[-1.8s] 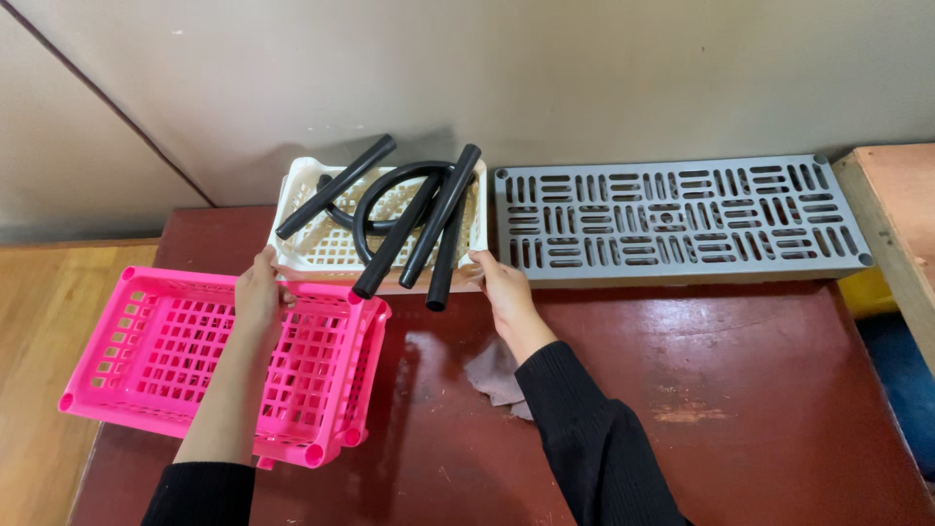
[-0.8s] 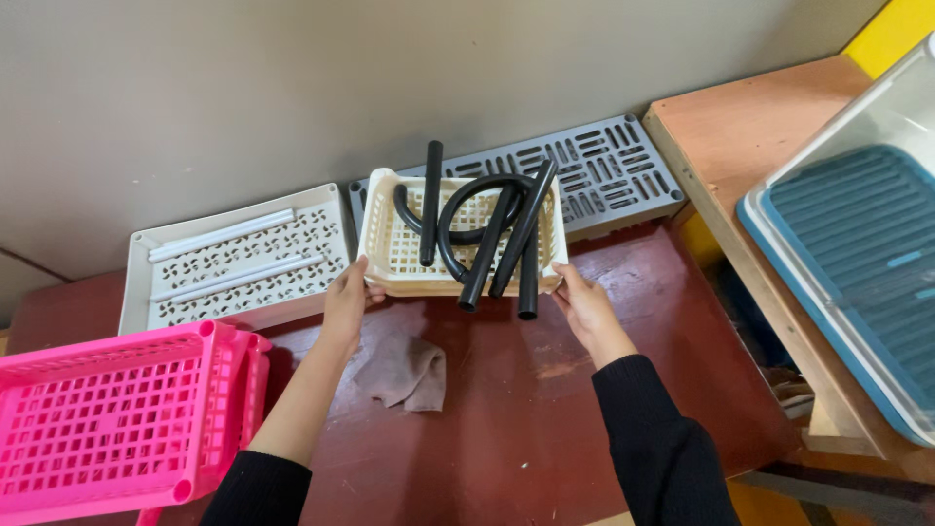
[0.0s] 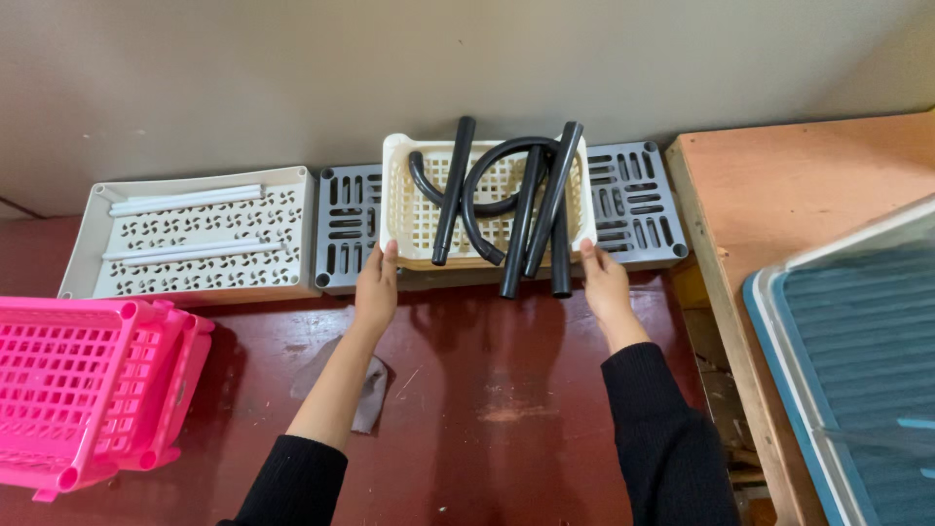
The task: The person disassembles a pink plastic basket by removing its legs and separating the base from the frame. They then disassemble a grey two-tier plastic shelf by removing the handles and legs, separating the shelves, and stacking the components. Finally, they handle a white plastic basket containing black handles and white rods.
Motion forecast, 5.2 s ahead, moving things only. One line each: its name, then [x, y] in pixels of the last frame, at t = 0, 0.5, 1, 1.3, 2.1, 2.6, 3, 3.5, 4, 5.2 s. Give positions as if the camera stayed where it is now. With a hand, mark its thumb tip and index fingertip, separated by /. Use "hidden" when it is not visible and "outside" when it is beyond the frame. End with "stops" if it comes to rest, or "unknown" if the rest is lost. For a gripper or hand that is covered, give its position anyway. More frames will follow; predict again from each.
white perforated tray: [193, 238] [193, 238] [193, 238] [193, 238] [188, 239] [224, 250] [245, 268] [249, 253] [374, 304] [499, 383]
white perforated tray: [197, 262] [197, 262] [197, 262] [197, 262] [183, 259] [212, 271] [224, 294] [209, 296] hidden hidden
left hand: [392, 242]/[394, 236] [390, 255]/[383, 241] [263, 290]/[263, 307] [255, 285]/[264, 301] [251, 282]/[275, 273] [256, 306]/[286, 293] [251, 360]/[284, 341] [263, 396]/[296, 368] [410, 471]/[434, 439] [377, 420]/[385, 406]
right hand: [585, 243]/[587, 250] [588, 238]/[583, 243] [612, 270]/[612, 272] [589, 285]/[589, 286] [409, 311]/[409, 312] [315, 278]/[351, 270] [285, 319]/[325, 288] [319, 358]/[371, 311] [486, 441]/[514, 374] [642, 415]/[608, 405]

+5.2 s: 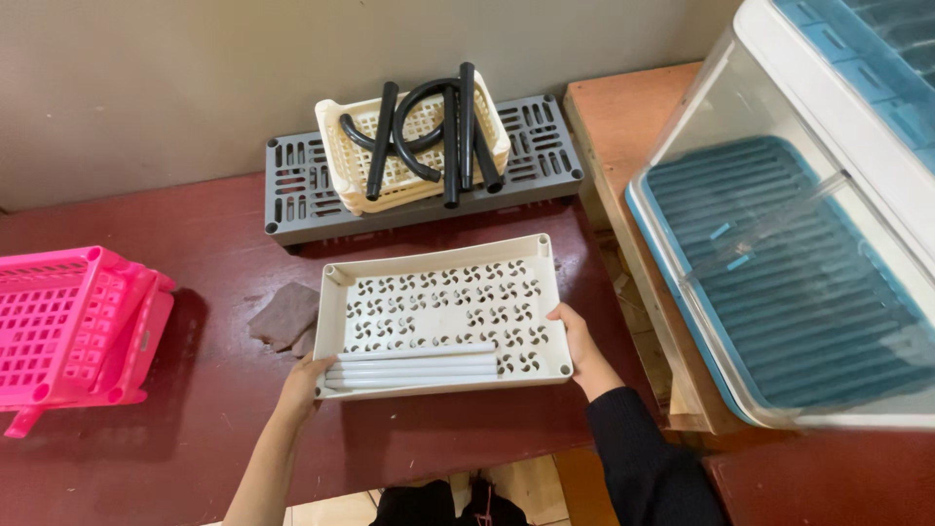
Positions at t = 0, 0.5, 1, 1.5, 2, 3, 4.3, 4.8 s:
white perforated tray: [441, 317] [415, 317] [374, 307] [343, 308] [361, 372] [371, 445] [373, 424] [381, 424]
white perforated tray: hidden [416, 322] [359, 305] stops
bunch of white rods: [412, 367] [412, 367] [412, 367] [412, 367] [412, 367] [412, 367] [412, 367] [344, 397]
left hand: [332, 355]/[341, 346] [306, 344]/[313, 341] [268, 332]/[269, 319] [234, 334]/[237, 320] [247, 395]/[244, 374] [250, 472]/[248, 446] [276, 446]/[283, 400] [294, 433]/[285, 399]
right hand: [552, 310]/[529, 312] [525, 308]/[534, 297] [485, 302]/[488, 286] [463, 304]/[466, 283] [485, 352]/[485, 329] [503, 421]/[500, 399] [466, 392]/[484, 358] [401, 420]/[405, 397]

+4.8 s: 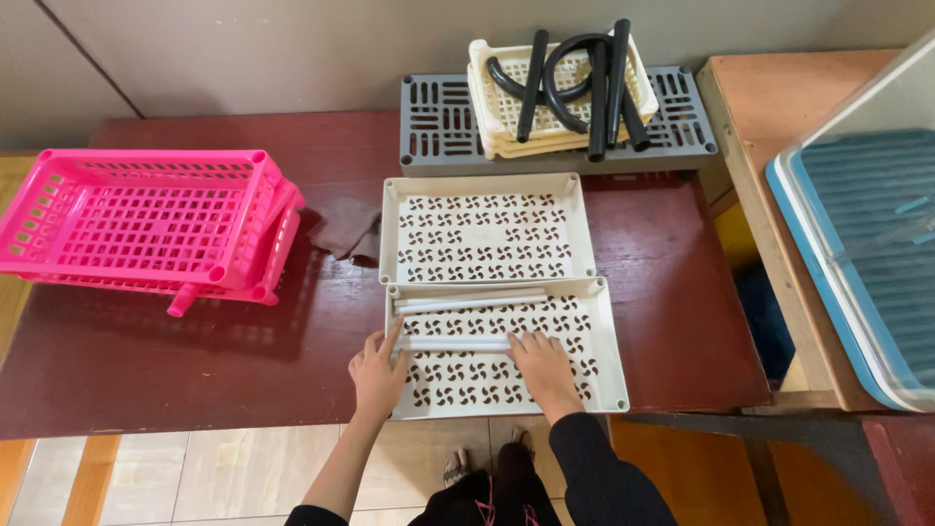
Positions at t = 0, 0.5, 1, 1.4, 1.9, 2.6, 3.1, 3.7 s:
bunch of white rods: [462, 324] [478, 316] [484, 335] [502, 282] [504, 287] [491, 285] stops
grey-brown cloth: [346, 229] [346, 229] [346, 229] [346, 229] [346, 229] [348, 237] [332, 287] [440, 347]
left hand: [407, 353]/[401, 320] [411, 356]/[395, 320] [403, 345]/[383, 311] [398, 346]/[385, 315] [408, 359]/[389, 321] [372, 286]/[366, 249] [352, 294]/[337, 277] [459, 390]/[459, 354]
right hand: [509, 355]/[511, 335] [509, 330]/[498, 297] [508, 346]/[504, 329] [522, 299]/[519, 277] [526, 296]/[506, 279] [502, 288]/[501, 265] [498, 290]/[500, 268] [500, 287]/[505, 257]

